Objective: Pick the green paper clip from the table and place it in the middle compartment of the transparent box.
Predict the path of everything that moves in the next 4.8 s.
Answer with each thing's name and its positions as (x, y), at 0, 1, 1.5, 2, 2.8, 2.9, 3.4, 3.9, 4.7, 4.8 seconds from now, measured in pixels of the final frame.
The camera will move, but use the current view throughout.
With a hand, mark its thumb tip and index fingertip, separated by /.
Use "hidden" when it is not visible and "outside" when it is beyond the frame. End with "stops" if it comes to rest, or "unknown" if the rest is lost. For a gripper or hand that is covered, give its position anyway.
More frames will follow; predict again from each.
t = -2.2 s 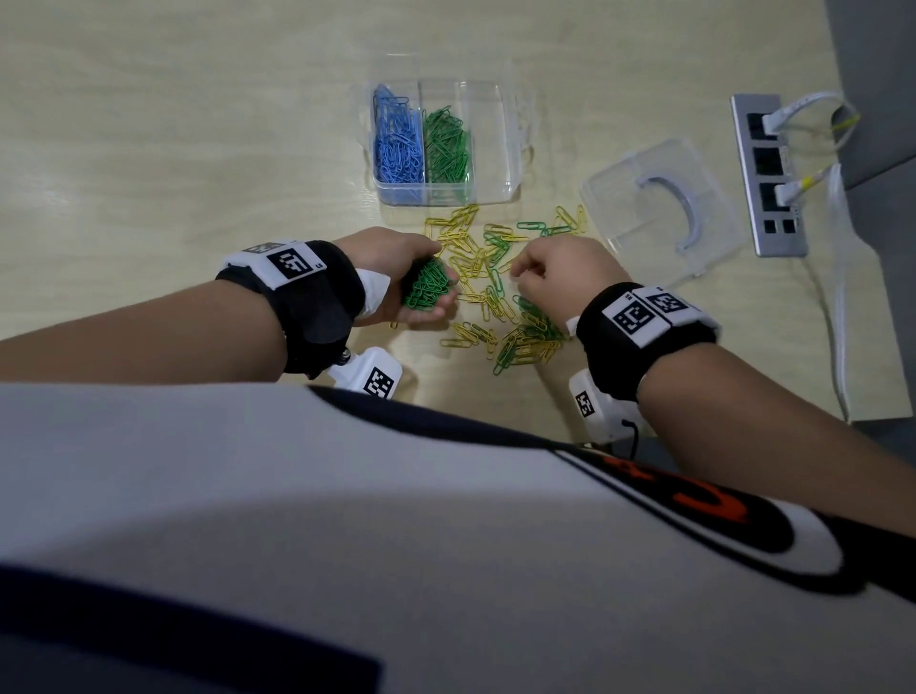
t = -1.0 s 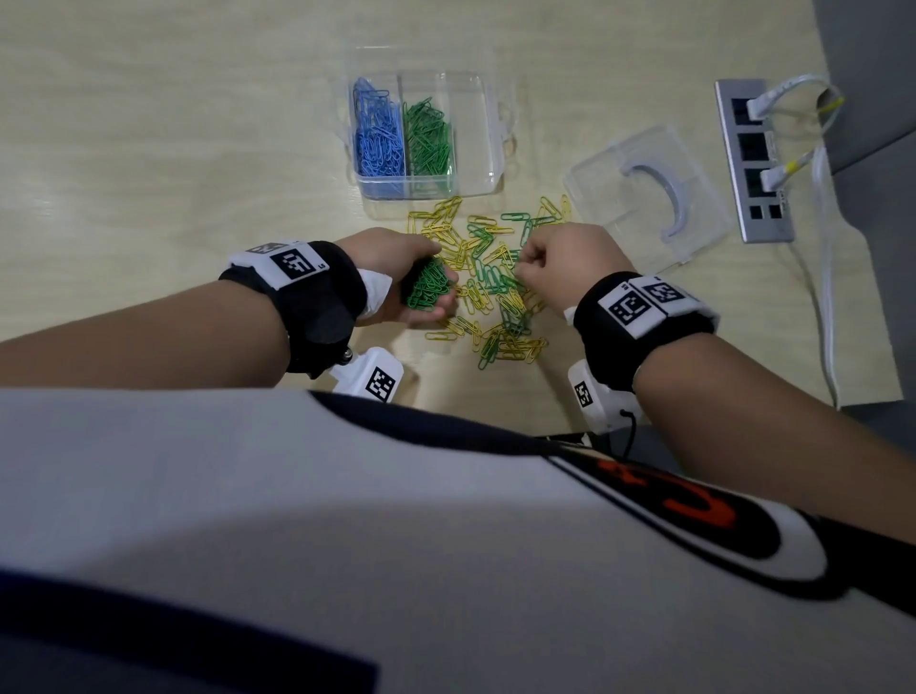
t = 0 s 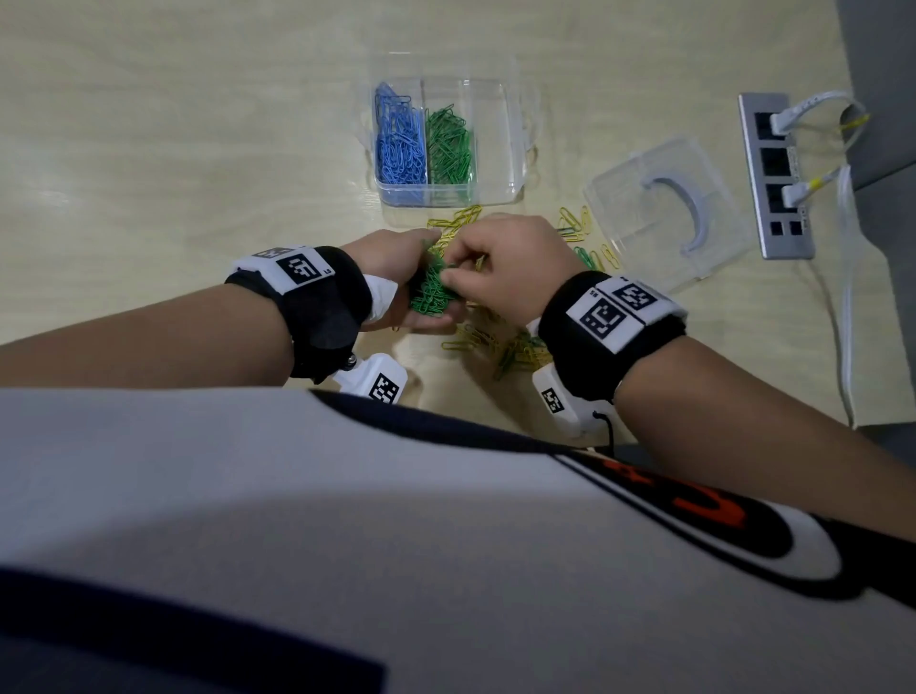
bunch of green paper clips: (431, 289) (417, 170) hidden hidden hidden hidden hidden hidden hidden hidden
left hand: (446, 238)/(460, 271) (407, 123)/(440, 165) (406, 97)/(438, 146) (444, 229)/(453, 243) (461, 262)/(469, 280) (461, 262)/(469, 280) (463, 232)/(475, 275) (446, 238)/(462, 283) (446, 232)/(460, 276) (447, 230)/(465, 275)
right hand: (446, 267)/(451, 268) (495, 248)/(487, 209) (493, 259)/(488, 229) (592, 261)/(582, 230) (537, 268)/(545, 253) (544, 268)/(543, 260) (508, 279)/(519, 279) (534, 249)/(532, 237) (554, 251)/(543, 242) (539, 245)/(530, 240)

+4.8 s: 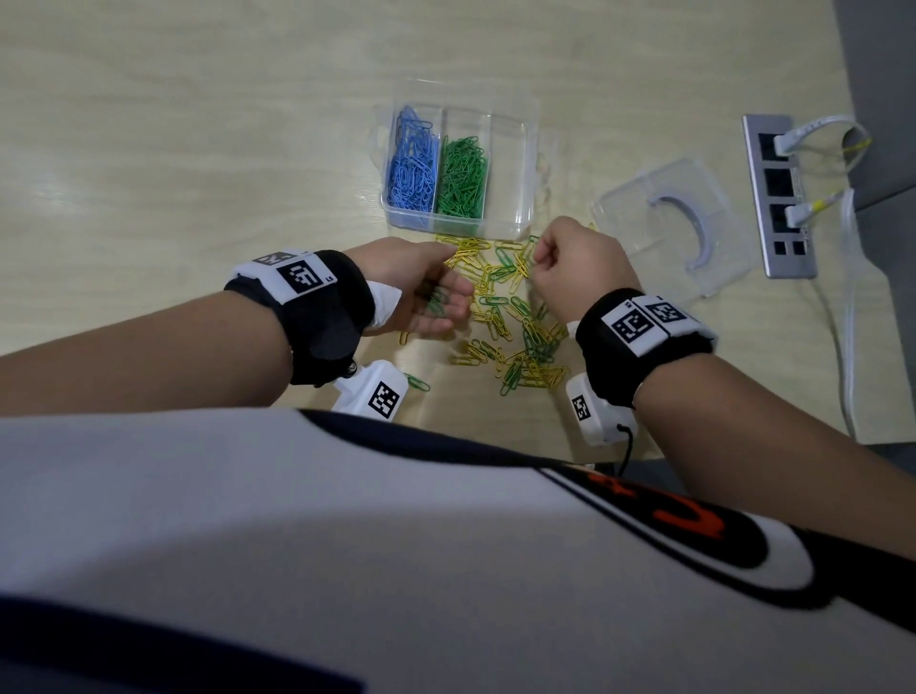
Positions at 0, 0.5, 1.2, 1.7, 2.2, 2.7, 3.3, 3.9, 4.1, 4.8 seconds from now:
left hand: (456, 247)/(473, 292) (451, 243)/(467, 286) (459, 246)/(476, 292) (456, 245)/(473, 285) (455, 248)/(472, 291) (455, 243)/(468, 290) (444, 278)/(462, 289) (452, 250)/(470, 294) stops
right hand: (546, 262)/(538, 257) (541, 275)/(554, 266) (533, 242)/(527, 242) (495, 250)/(495, 253) (545, 295)/(558, 307) (510, 260)/(509, 257) (518, 272)/(520, 273) (509, 258)/(509, 267) (461, 273)/(456, 276) (481, 288)/(478, 289)

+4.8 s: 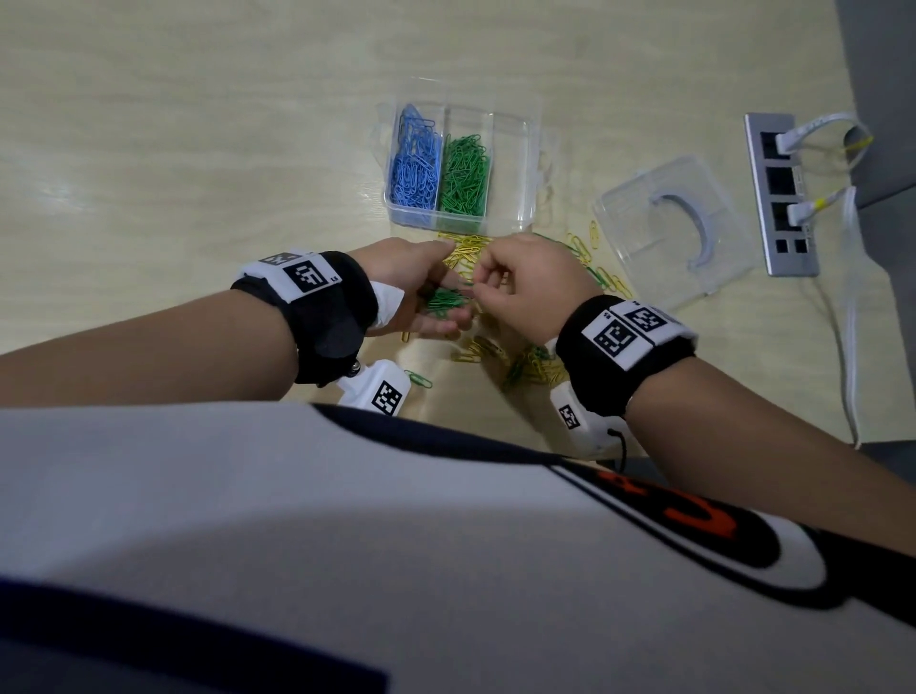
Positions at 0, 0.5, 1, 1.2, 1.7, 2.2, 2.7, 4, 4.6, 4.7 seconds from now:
right hand: (484, 285)/(481, 286) (532, 303)/(555, 311) (546, 287)/(542, 290) (536, 297)/(537, 298) (472, 297)/(478, 304) (528, 301)/(530, 303) (511, 304)/(522, 305) (560, 247)/(560, 246) (559, 228)/(551, 236) (566, 230)/(570, 244)

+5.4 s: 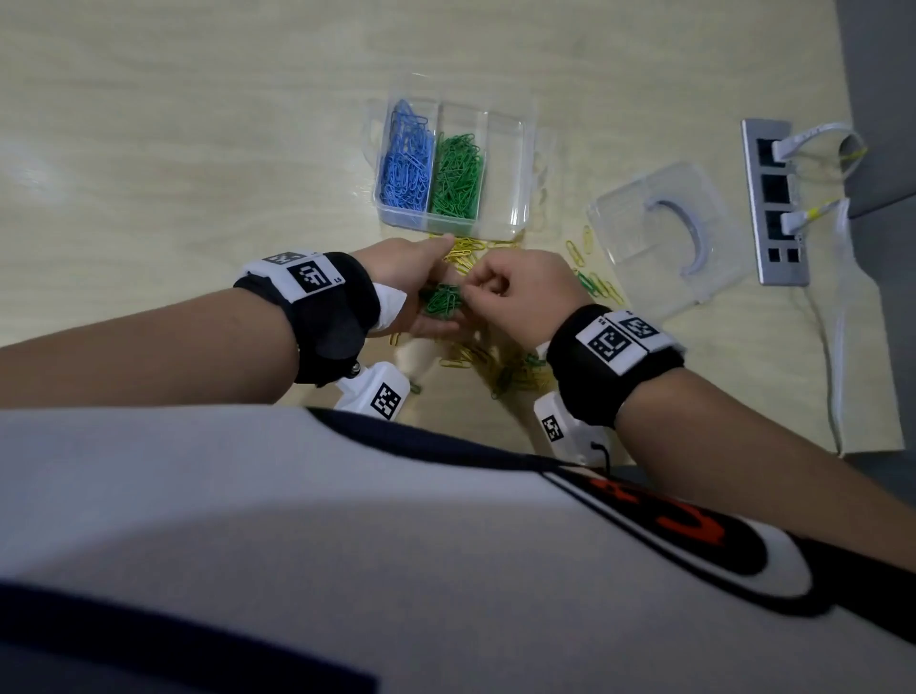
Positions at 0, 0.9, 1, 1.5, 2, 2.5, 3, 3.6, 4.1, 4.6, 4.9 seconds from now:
bunch of green paper clips: (442, 301) (455, 311) (460, 312) (457, 312) (449, 310) (445, 306) (436, 311) (433, 312) (428, 310) (430, 308) (437, 309)
green paper clip: hidden hidden hidden hidden hidden hidden hidden hidden (525, 309) (509, 297) hidden
left hand: (456, 238)/(469, 286) (472, 257)/(485, 300) (482, 257)/(492, 292) (476, 262)/(487, 302) (469, 261)/(480, 301) (464, 263)/(474, 302) (452, 261)/(467, 305) (450, 263)/(463, 304) (448, 262)/(459, 303) (448, 257)/(462, 303) (460, 251)/(477, 297)
right hand: (466, 285)/(469, 290) (500, 293)/(501, 295) (483, 293)/(480, 294) (594, 310)/(615, 327) (541, 311)/(560, 311) (551, 295)/(551, 300) (530, 292)/(536, 303) (536, 324)/(542, 320) (535, 314)/(531, 301) (517, 300)/(523, 300) (454, 294)/(462, 294)

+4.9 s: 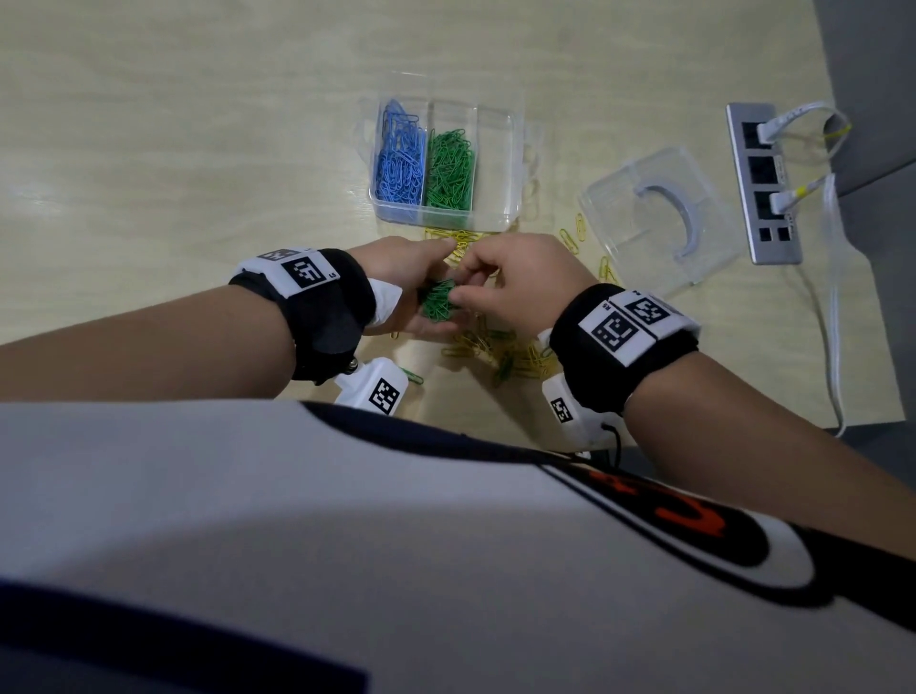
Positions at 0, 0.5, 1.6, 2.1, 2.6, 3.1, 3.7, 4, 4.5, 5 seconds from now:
bunch of green paper clips: (437, 301) (433, 300) (443, 303) (439, 300) (432, 300) (429, 298) stops
left hand: (457, 242)/(475, 286) (448, 248)/(466, 293) (459, 255)/(472, 298) (456, 252)/(470, 296) (452, 252)/(464, 295) (447, 250)/(458, 293) (435, 252)/(448, 293) (429, 253)/(443, 290) (441, 250)/(454, 290) (447, 258)/(450, 287)
right hand: (453, 283)/(460, 283) (524, 306)/(533, 305) (543, 322)/(551, 312) (538, 307)/(530, 308) (511, 298)/(518, 283) (510, 297)/(521, 289) (478, 283)/(484, 292) (501, 314)/(504, 314) (476, 283)/(495, 293) (513, 315)/(537, 305)

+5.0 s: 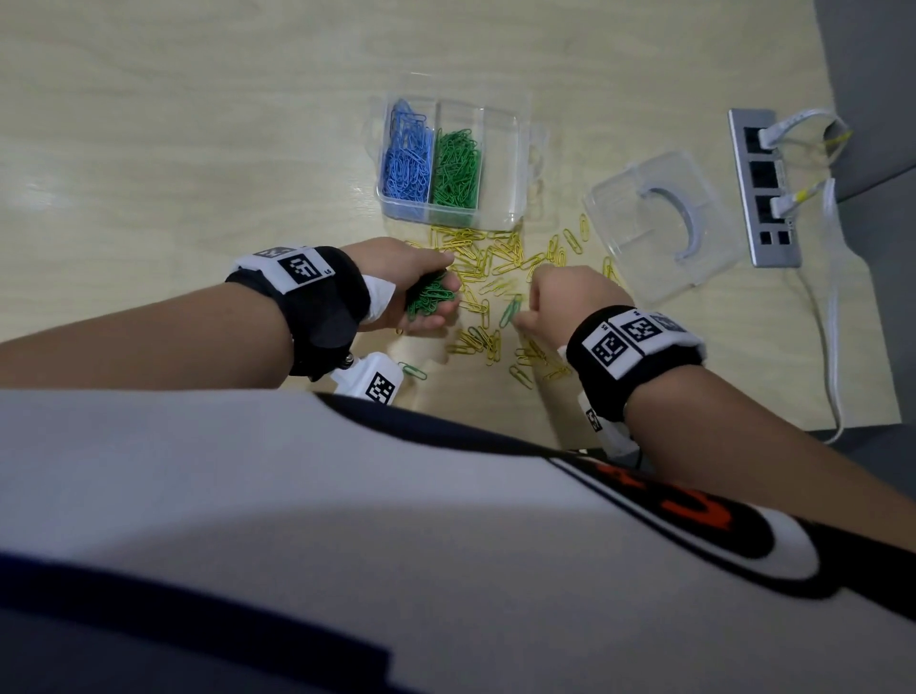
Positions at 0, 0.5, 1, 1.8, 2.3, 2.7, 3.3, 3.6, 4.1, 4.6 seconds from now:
bunch of green paper clips: (428, 295) (427, 299) (425, 300) (422, 300) (415, 297) (407, 296) (398, 302) (383, 303) (373, 296) (352, 279)
green paper clip: (510, 312) (527, 291) hidden hidden hidden hidden hidden hidden hidden hidden
green paper clip: hidden hidden hidden hidden (470, 340) (484, 326) (483, 339) hidden hidden hidden
left hand: (452, 255)/(456, 283) (450, 264)/(454, 285) (443, 262)/(458, 294) (438, 246)/(455, 295) (426, 239)/(445, 287) (420, 241)/(438, 287) (411, 245)/(429, 293) (394, 246)/(414, 293) (380, 239)/(401, 285) (359, 220)/(383, 266)
right hand: (516, 313)/(540, 304) (526, 302)/(544, 311) (508, 298)/(515, 302) (503, 279)/(506, 286) (484, 330)/(483, 322) (495, 317)/(490, 315) (492, 309)/(485, 312) (481, 322)/(490, 316) (475, 330)/(474, 332) (446, 323)/(438, 329)

